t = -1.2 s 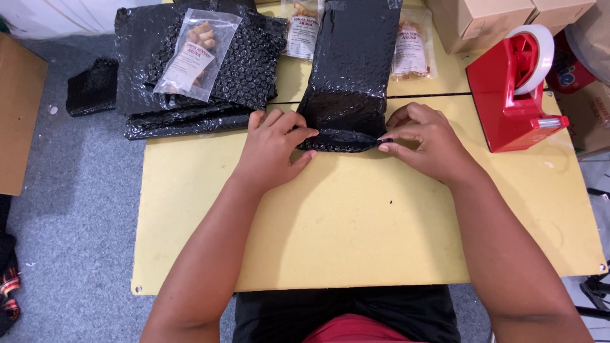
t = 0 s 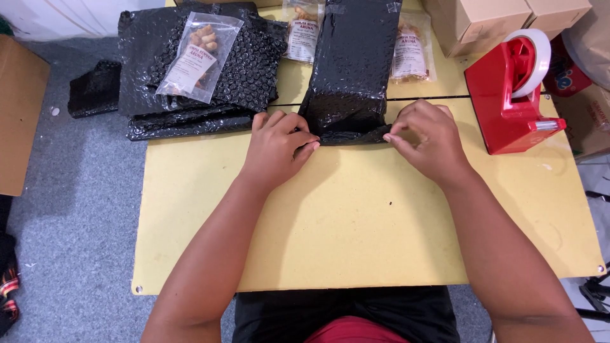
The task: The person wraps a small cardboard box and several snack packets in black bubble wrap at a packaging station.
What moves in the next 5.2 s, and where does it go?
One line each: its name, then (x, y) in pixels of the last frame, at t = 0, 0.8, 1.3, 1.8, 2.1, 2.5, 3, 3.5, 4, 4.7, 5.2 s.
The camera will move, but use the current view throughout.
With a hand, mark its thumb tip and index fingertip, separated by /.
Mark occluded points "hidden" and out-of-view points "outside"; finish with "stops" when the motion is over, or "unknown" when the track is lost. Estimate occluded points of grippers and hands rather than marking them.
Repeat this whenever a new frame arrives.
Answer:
box wrapped in black bubble wrap: (352, 69) (358, 57) (359, 47) (360, 39) (360, 31) (361, 32) (364, 30) (369, 30) (368, 31) (359, 47) (359, 54)
left hand: (316, 143)/(311, 143) (330, 129)/(332, 129) (330, 113)/(317, 111) (328, 95)/(324, 99) (327, 92)/(325, 92) (336, 92)/(324, 90) (337, 84)/(325, 86) (343, 76)/(340, 80) (340, 80)/(336, 54) (336, 134)/(323, 117) (325, 111)/(314, 97)
right hand: (388, 136)/(393, 134) (392, 122)/(390, 123) (389, 119)/(396, 115) (379, 117)/(396, 94) (385, 97)/(393, 88) (391, 102)/(402, 88) (404, 80)/(407, 82) (414, 73)/(417, 75) (411, 83)/(413, 63) (339, 89)/(338, 72) (334, 96)/(337, 75)

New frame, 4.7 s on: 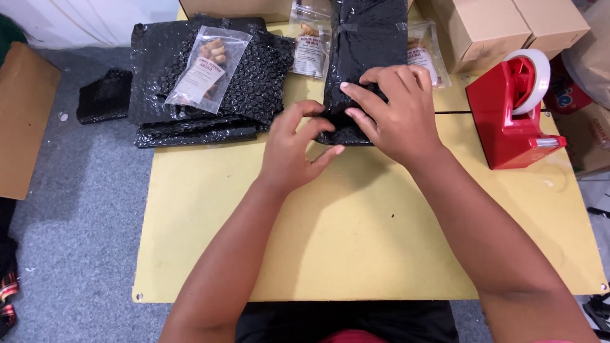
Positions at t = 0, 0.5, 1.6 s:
box wrapped in black bubble wrap: (367, 65) (366, 71) (361, 78)
left hand: (343, 147)/(330, 130) (331, 125)/(322, 111) (330, 118)/(317, 116)
right hand: (347, 104)/(346, 88) (341, 111)/(345, 91) (335, 170)/(342, 157)

